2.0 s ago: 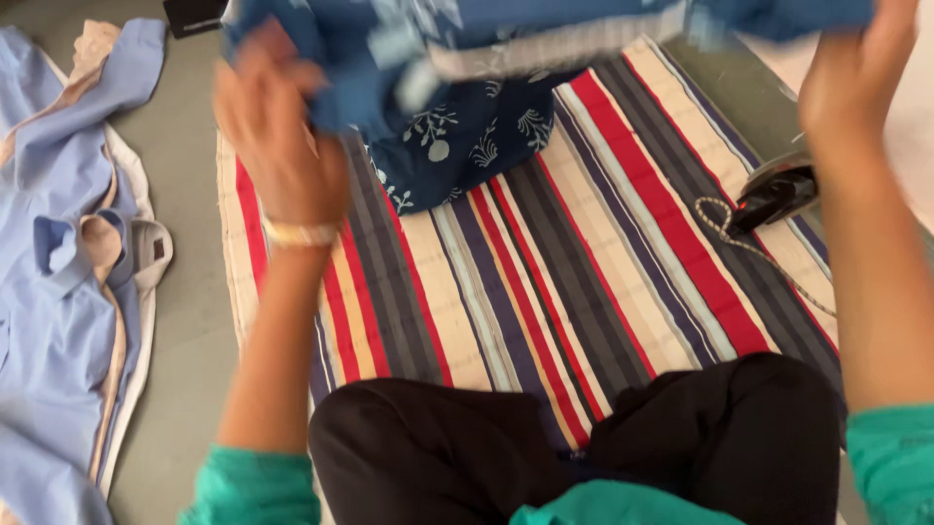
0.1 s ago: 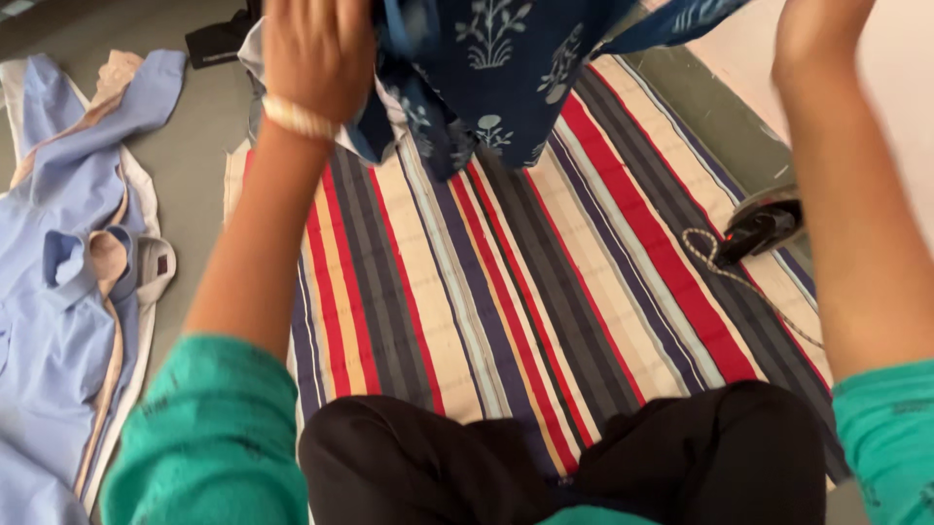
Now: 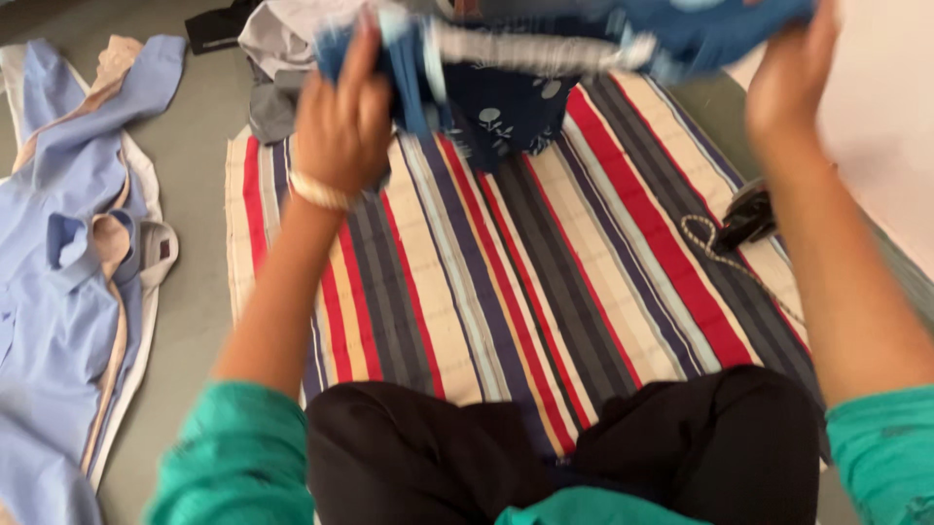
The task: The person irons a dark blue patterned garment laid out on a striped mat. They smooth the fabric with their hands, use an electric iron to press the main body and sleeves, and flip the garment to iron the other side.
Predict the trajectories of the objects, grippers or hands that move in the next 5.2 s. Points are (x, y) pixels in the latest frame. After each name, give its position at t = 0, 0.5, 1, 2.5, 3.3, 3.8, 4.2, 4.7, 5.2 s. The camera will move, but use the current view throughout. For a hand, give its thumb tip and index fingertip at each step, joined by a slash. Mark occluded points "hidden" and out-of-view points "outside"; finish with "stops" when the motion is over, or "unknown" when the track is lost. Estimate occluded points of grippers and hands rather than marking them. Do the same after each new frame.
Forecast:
dark blue floral garment: (504, 80) (540, 234) (546, 246) (510, 259) (509, 252) (524, 252) stops
left hand: (373, 104)/(373, 91) (451, 349)/(458, 338) (473, 372)/(464, 361) (448, 237)/(433, 249) (423, 231)/(398, 234) (427, 297)/(403, 297) (480, 313)/(466, 272) (493, 403)/(496, 339) (492, 385)/(494, 356)
right hand: (745, 70)/(718, 66) (694, 334)/(661, 305) (695, 372)/(664, 358) (590, 235)/(604, 234) (588, 236)/(607, 213) (605, 285)/(646, 256) (611, 313)/(634, 269) (631, 394)/(622, 357) (622, 387)/(608, 369)

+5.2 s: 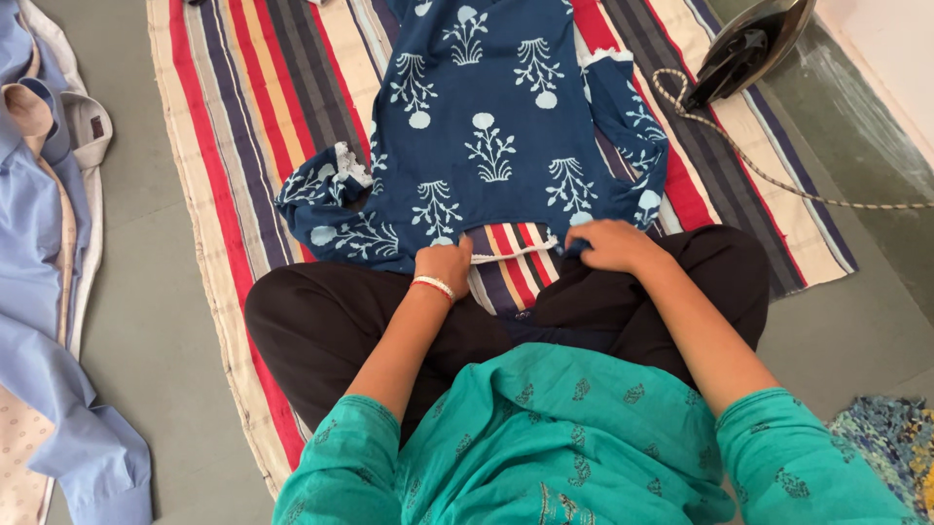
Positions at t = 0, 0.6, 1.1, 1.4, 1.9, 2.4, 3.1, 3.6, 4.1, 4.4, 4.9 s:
dark blue floral garment: (485, 128) (485, 118) (498, 88) (488, 84) (470, 103) (462, 115) (462, 93) (458, 146) (463, 104) (470, 98) (457, 66)
black corded electric iron: (752, 47) (752, 47) (752, 47) outside outside outside (480, 142) (423, 106) (411, 128) (411, 105) (409, 72)
left hand: (460, 274)/(459, 247) (479, 211)/(448, 176) (515, 194)/(488, 148) (599, 171)/(594, 122) (632, 144)/(596, 120) (678, 207)/(681, 195) (382, 162)/(363, 158) (373, 154)/(364, 160) (376, 96)/(387, 118) (408, 47)/(432, 79) (371, 21)/outside
right hand: (586, 261)/(571, 246) (556, 220)/(572, 171) (671, 81)/(683, 73) (709, 49)/(732, 47) (695, 42)/(718, 32) (681, 51)/(693, 22) (469, 146)/(471, 129) (418, 100)/(427, 94) (393, 150)/(415, 142) (394, 131)/(416, 122) (390, 97)/(410, 90)

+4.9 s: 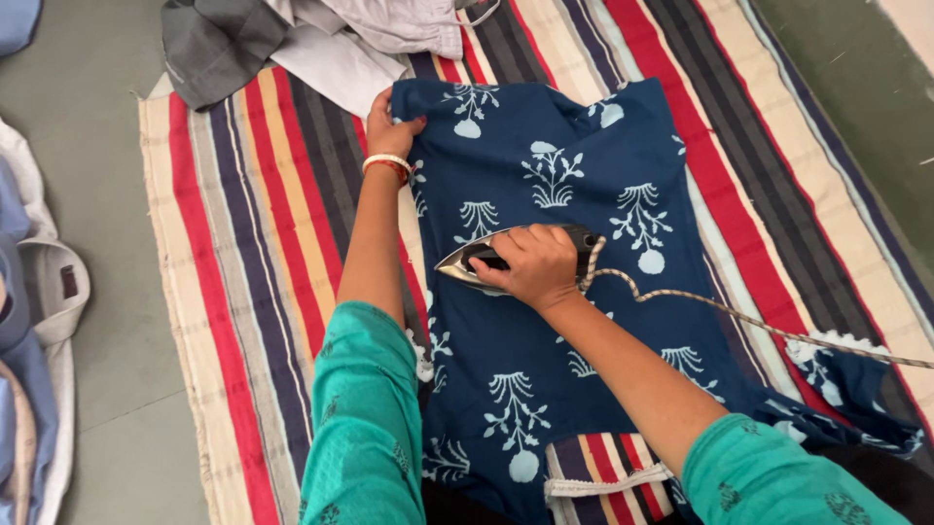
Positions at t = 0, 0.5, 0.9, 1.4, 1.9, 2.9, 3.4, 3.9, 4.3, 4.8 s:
dark blue floral garment: (562, 219) (558, 228) (560, 256) (555, 294) (545, 294) (558, 294) (567, 282) (569, 271) (566, 280) (571, 272)
black corded electric iron: (518, 260) (499, 279) (489, 303) (534, 392) (603, 323) (698, 301) (701, 347) (668, 242) (624, 257) (560, 352)
left hand: (425, 118)/(405, 85) (377, 119)/(356, 93) (378, 226)/(382, 226) (412, 302)/(399, 312) (441, 291)/(435, 272) (531, 305)/(508, 261) (538, 315)/(511, 264) (542, 320)/(512, 266) (534, 320)/(509, 271) (471, 299)/(451, 277)
right hand: (474, 262)/(501, 252) (454, 282)/(486, 273) (443, 283)/(472, 276) (490, 382)/(515, 362) (579, 274)/(602, 286) (700, 247)/(715, 270) (707, 290)/(715, 311) (667, 189)/(677, 214) (615, 202)/(630, 217) (528, 304)/(551, 306)

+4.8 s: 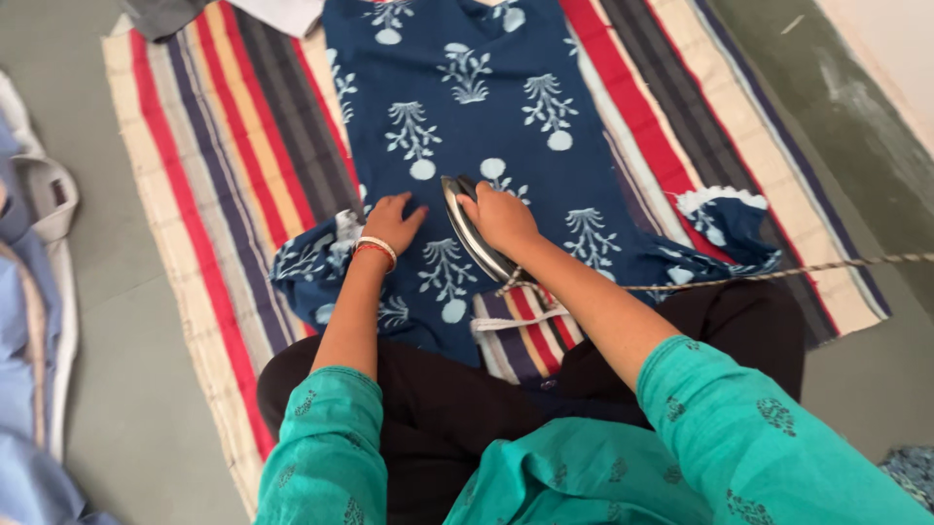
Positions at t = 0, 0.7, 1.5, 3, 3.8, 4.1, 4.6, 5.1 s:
dark blue floral garment: (489, 160) (498, 159) (480, 164) (451, 174) (476, 183) (473, 186) (498, 182) (518, 178)
black corded electric iron: (485, 229) (433, 174) (407, 191) (401, 227) (432, 243) (456, 266) (463, 260) (558, 230)
left hand: (421, 209)/(405, 194) (386, 219)/(366, 223) (365, 208)/(352, 213) (336, 178)/(334, 178) (341, 243)/(331, 235) (290, 227)/(275, 219) (385, 222)/(377, 266) (400, 271)/(376, 274)
right hand: (459, 196)/(483, 202) (405, 140)/(434, 140) (379, 168)/(406, 161) (371, 219)/(392, 205) (407, 236)/(432, 223) (432, 275)/(440, 258) (433, 264)/(451, 246) (527, 225)/(546, 207)

